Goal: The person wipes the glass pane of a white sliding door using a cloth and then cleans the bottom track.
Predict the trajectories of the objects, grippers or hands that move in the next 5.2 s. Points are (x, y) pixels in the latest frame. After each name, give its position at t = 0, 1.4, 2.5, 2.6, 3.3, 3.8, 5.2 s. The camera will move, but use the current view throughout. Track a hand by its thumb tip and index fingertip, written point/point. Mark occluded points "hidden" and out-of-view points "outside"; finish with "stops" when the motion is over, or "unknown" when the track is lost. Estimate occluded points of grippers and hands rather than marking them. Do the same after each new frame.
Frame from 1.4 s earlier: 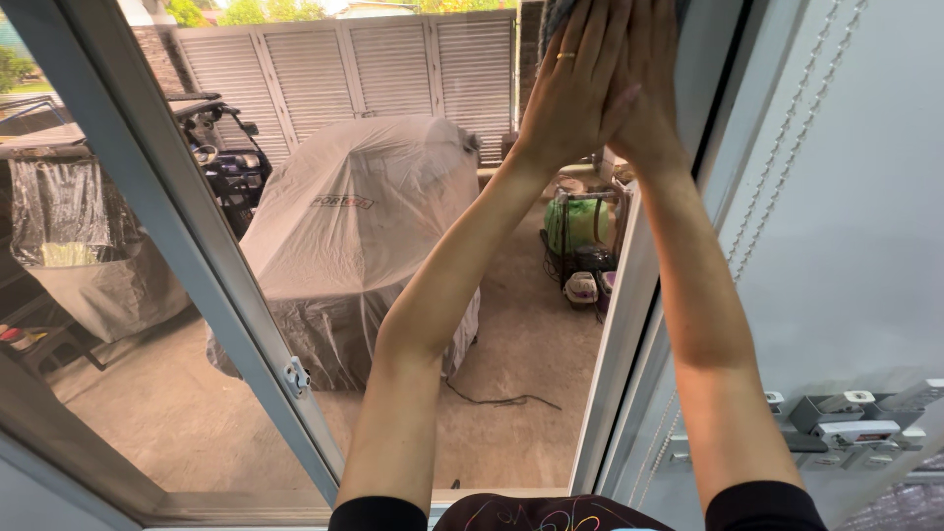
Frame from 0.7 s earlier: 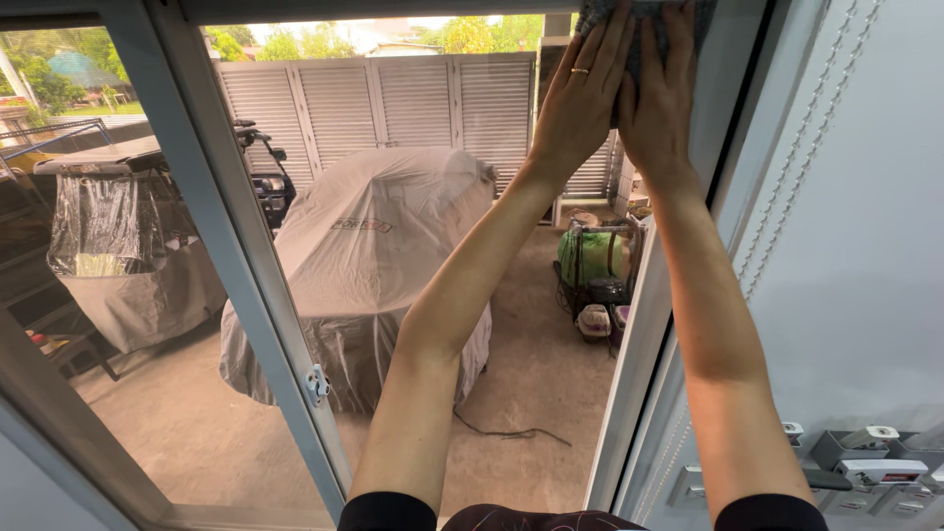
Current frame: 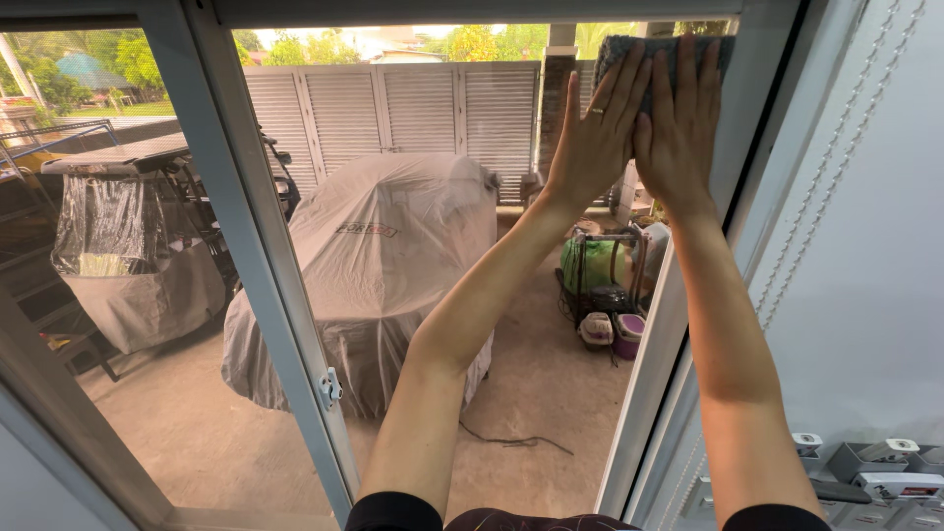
gray-blue cleaning cloth: (659, 81) (605, 203) (572, 146) (564, 191) (542, 268) (512, 120) (499, 259)
left hand: (640, 116)/(646, 62) (585, 233)/(587, 189) (559, 179)/(555, 131) (550, 225)/(546, 180) (528, 294)/(527, 258) (501, 164)/(494, 112) (485, 288)/(481, 251)
right hand: (648, 108)/(662, 54) (591, 228)/(605, 185) (560, 178)/(571, 128) (554, 219)/(564, 175) (532, 290)/(541, 253) (511, 159)/(514, 104) (489, 283)/(494, 246)

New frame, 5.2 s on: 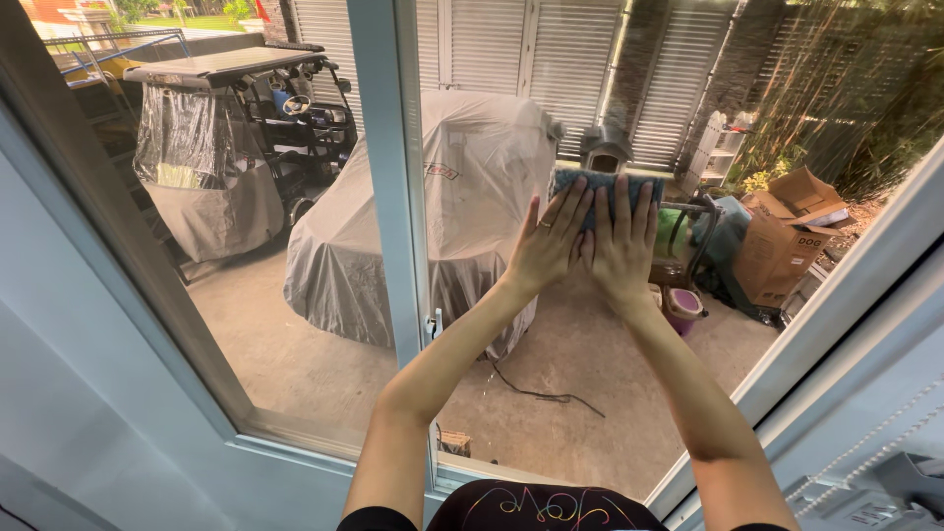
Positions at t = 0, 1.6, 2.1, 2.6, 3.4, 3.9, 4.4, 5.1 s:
gray-blue cleaning cloth: (605, 202) (552, 32) (529, 170) (513, 231) (480, 71) hidden hidden (464, 240)
left hand: (582, 233)/(585, 192) (545, 45)/(544, 11) (515, 205)/(512, 161) (503, 264)/(503, 223) (497, 110)/(465, 51) (476, 35)/(474, 30) (472, 70)/(463, 41) (475, 276)/(452, 231)
right hand: (590, 227)/(603, 187) (565, 43)/(564, 8) (521, 201)/(530, 159) (512, 261)/(517, 223) (487, 105)/(481, 43) unknown

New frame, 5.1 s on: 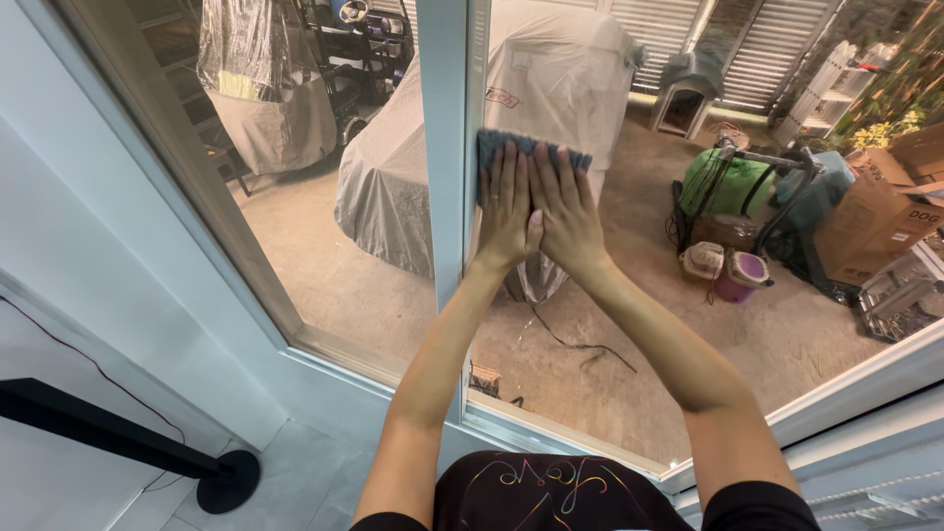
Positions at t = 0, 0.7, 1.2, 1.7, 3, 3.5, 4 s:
gray-blue cleaning cloth: (531, 168) (530, 192) hidden hidden (699, 126) (738, 100) (784, 70)
right hand: (537, 203)/(535, 155) (537, 221)/(532, 177) unknown

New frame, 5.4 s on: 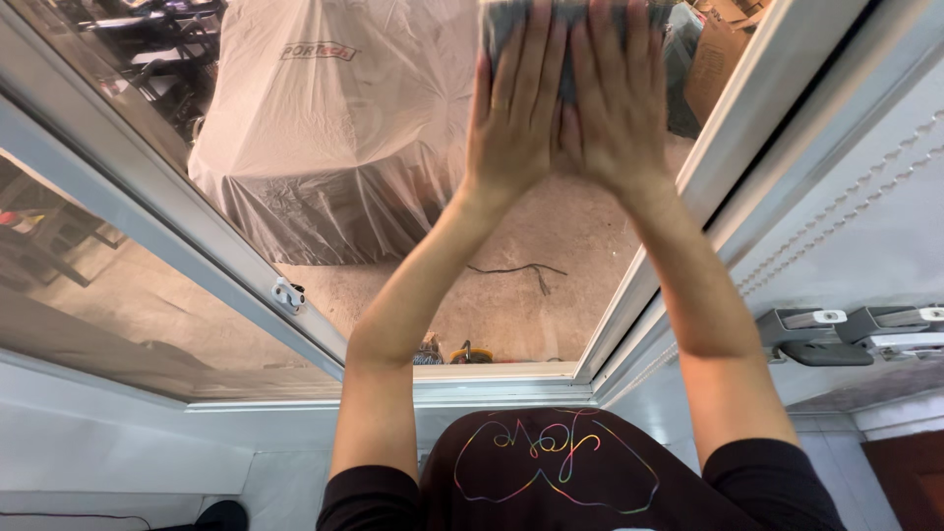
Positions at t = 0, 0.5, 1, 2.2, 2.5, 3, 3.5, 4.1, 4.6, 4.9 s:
gray-blue cleaning cloth: (571, 44) hidden hidden (585, 228) (618, 140) (642, 94) (672, 36) (597, 234) (580, 272) (580, 270)

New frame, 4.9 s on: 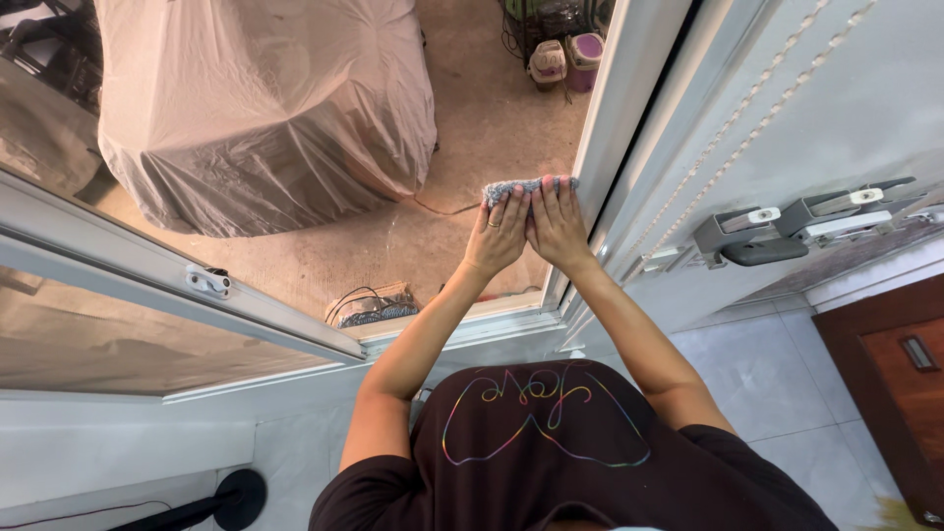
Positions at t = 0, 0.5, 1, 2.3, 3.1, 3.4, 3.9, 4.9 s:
gray-blue cleaning cloth: (528, 196) (551, 23) (524, 14) (480, 138) (443, 136) (429, 135) (447, 230) (315, 56)
left hand: (524, 221)/(525, 192) (534, 50)/outside (518, 47)/(503, 17) (478, 172)/(464, 135) unknown
right hand: (527, 216)/(537, 185) (552, 49)/outside (529, 22)/(533, 8) (484, 168)/(485, 121) unknown

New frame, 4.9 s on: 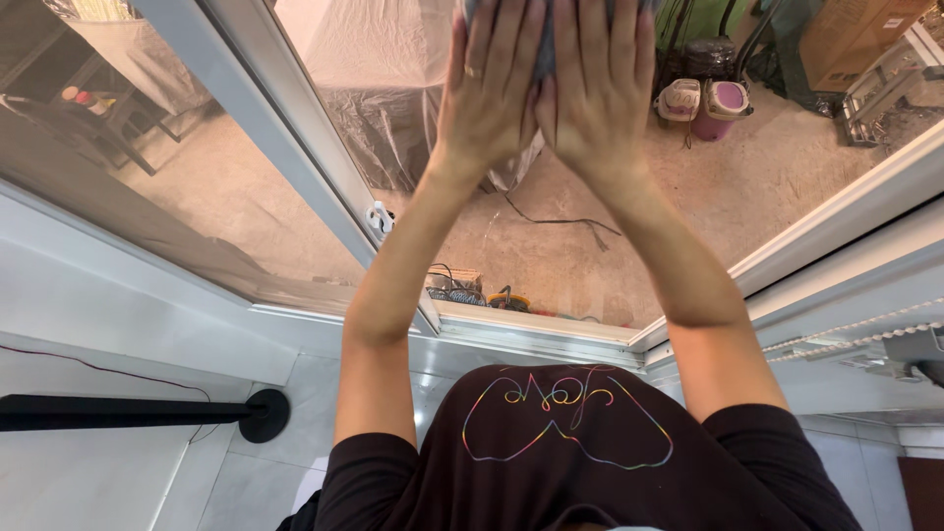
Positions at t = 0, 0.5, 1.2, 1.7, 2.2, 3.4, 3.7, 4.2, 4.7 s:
gray-blue cleaning cloth: (549, 21) (529, 14) (503, 214) (477, 192) (408, 51) (455, 245) (454, 253) (468, 158) (460, 148)
left hand: (539, 80)/(528, 10) (524, 59)/outside (506, 244)/(496, 215) (496, 233)/(475, 195) (424, 111)/(391, 42) (481, 266)/(452, 232) (481, 275)/(456, 240) (492, 198)/(464, 155) (446, 169)/(438, 158)
right hand: (555, 74)/outside (547, 65)/outside (506, 235)/(503, 211) (492, 211)/(481, 183) (429, 90)/(414, 29) (479, 275)/(461, 247) (472, 286)/(462, 254) (495, 192)/(480, 158) (479, 184)/(467, 146)

